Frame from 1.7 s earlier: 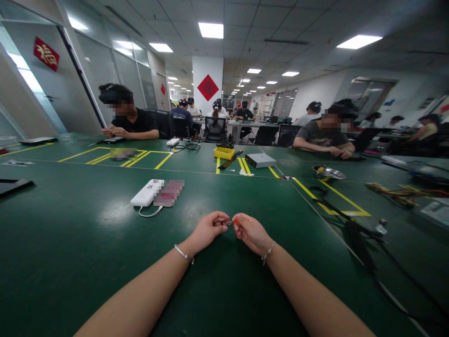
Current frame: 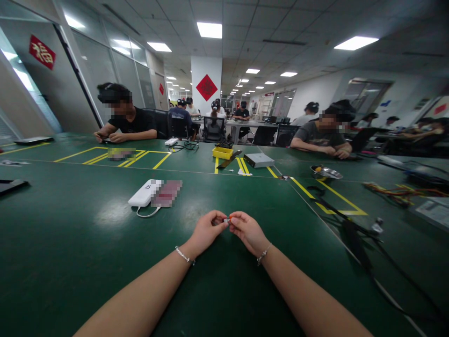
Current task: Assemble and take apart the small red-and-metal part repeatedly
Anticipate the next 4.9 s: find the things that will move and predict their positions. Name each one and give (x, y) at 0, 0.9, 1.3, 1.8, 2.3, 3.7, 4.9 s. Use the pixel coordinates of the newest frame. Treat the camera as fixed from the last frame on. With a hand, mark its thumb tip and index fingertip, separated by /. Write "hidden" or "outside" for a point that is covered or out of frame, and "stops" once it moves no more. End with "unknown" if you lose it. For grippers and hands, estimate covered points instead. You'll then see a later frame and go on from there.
small red plastic piece: (230, 219) (227, 215) (252, 217) (279, 218) (304, 219) stops
small silver metal part: (227, 220) (225, 218) (249, 209) (276, 215) (306, 222) hidden (226, 222)
left hand: (227, 224)/(226, 220) (224, 222)/(222, 220) (224, 226)/(224, 217) (222, 230)/(224, 227) (222, 229)/(226, 219) (223, 234)/(227, 227) (225, 222)/(228, 215)
right hand: (232, 220)/(232, 218) (231, 218)/(226, 215) (252, 208)/(249, 207) (310, 218)/(311, 221) (235, 225)/(232, 212) (303, 212)/(301, 212) (229, 226)/(222, 218)

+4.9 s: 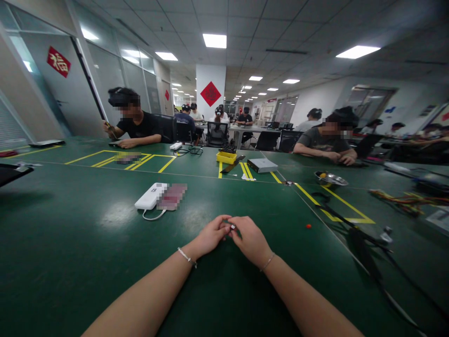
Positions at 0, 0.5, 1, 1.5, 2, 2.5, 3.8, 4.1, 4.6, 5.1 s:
small red plastic piece: (309, 227) (309, 227) (275, 227) (236, 227) (236, 225) (237, 227) (230, 220) (229, 220) (258, 222) (285, 223)
small silver metal part: (232, 227) (227, 223) (226, 222) (229, 221) (230, 222) (229, 221) (228, 221) (227, 223) (291, 213) (300, 219)
left hand: (231, 227)/(233, 220) (228, 223)/(229, 217) (227, 222)/(227, 218) (227, 224)/(226, 218) (227, 222)/(227, 220) (228, 225)/(227, 219) (226, 225)/(226, 223) (226, 225)/(226, 224) (227, 228)/(224, 216) (226, 228)/(225, 219)
right hand: (234, 231)/(228, 223) (255, 218)/(255, 205) (305, 225)/(305, 227) (234, 232)/(236, 227) (235, 231)/(235, 225) (236, 228)/(236, 223) (231, 233)/(228, 215) (231, 232)/(227, 217) (288, 214)/(286, 212) unknown

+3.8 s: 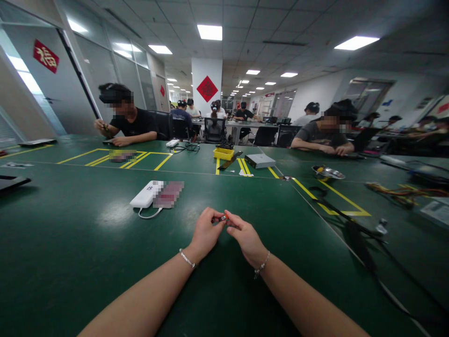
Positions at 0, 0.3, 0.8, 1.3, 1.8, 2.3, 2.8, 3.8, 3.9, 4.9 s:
small red plastic piece: (225, 216) (225, 217) (254, 218) (281, 218) (307, 219) (307, 219) (307, 219) (307, 219) (307, 219) hidden
small silver metal part: (223, 218) (223, 220) (288, 207) (297, 214) (308, 222) hidden hidden (236, 218) (228, 222) (223, 218)
left hand: (223, 221)/(223, 220) (222, 222)/(222, 220) (224, 224)/(221, 213) (223, 225)/(221, 215) (226, 225)/(225, 211) (229, 232)/(230, 221) (228, 235)/(230, 223) (230, 234)/(231, 218) (230, 232)/(232, 220) (223, 222)/(227, 213)
right hand: (228, 229)/(224, 211) (228, 229)/(224, 213) (286, 209)/(283, 207) unknown

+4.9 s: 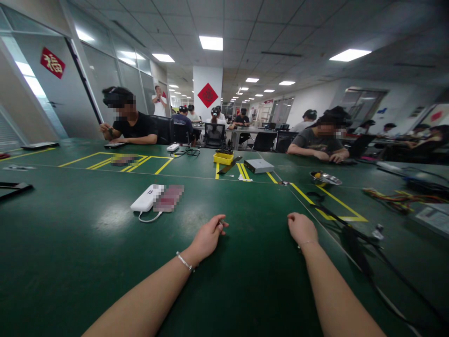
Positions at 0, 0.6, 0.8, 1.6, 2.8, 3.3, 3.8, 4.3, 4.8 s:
small red plastic piece: hidden (234, 228) (234, 228) (234, 226) (232, 223) (228, 220) (227, 222) stops
small silver metal part: (222, 222) (227, 229) (229, 229) (228, 225) (230, 227) (226, 222) stops
left hand: (222, 225)/(225, 218) (228, 236)/(229, 230) (227, 234)/(229, 230) (225, 228)/(232, 226) (228, 232)/(230, 226) (225, 227)/(224, 225) (224, 226)/(223, 225) (224, 226)/(223, 224) (228, 232)/(222, 228)
right hand: (289, 221)/(286, 220) (236, 230)/(234, 224) (236, 227)/(233, 225) (238, 228)/(238, 224) (234, 224)/(232, 220) (231, 222)/(227, 218) (231, 223)/(226, 218) (231, 224)/(225, 219) (229, 227)/(227, 219)

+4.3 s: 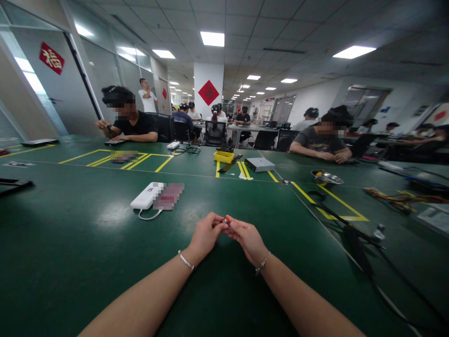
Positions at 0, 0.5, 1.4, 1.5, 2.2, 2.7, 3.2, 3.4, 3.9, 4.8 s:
small red plastic piece: (227, 220) (227, 222) hidden hidden (304, 225) (304, 225) (304, 225) (304, 225) (304, 225) hidden
small silver metal part: (224, 222) (226, 224) hidden hidden (304, 227) hidden hidden hidden (228, 226) (219, 218)
left hand: (225, 225)/(224, 223) (229, 230)/(223, 226) (224, 229)/(225, 226) (224, 229)/(226, 226) (226, 233)/(227, 215) (225, 234)/(229, 223) (226, 234)/(229, 225) (228, 236)/(229, 224) (228, 229)/(229, 220) (221, 222)/(224, 213)
right hand: (232, 223)/(226, 218) (230, 226)/(228, 218) (305, 222)/(302, 220) (300, 216)/(299, 212) (252, 222)/(249, 213) (302, 222)/(304, 221) (304, 222)/(302, 223) (281, 216)/(278, 218) (242, 220)/(242, 221) (249, 223)/(247, 220)

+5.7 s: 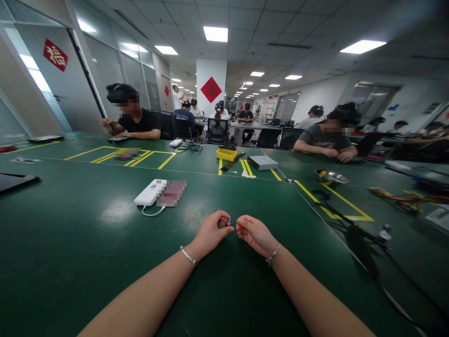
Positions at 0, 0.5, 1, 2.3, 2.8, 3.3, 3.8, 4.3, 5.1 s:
small red plastic piece: (239, 226) (240, 224) (239, 225) (237, 225) (235, 223) hidden hidden hidden (310, 222)
small silver metal part: (229, 222) (229, 223) (230, 223) (233, 226) (233, 225) hidden hidden hidden (307, 223)
right hand: (240, 219)/(239, 222) (243, 219)/(241, 222) (239, 226)/(240, 222) (237, 219)/(236, 229) (237, 217)/(236, 234) (234, 220)/(228, 233) (267, 209)/(265, 204) (308, 220)/(308, 222) (231, 235)/(229, 219)

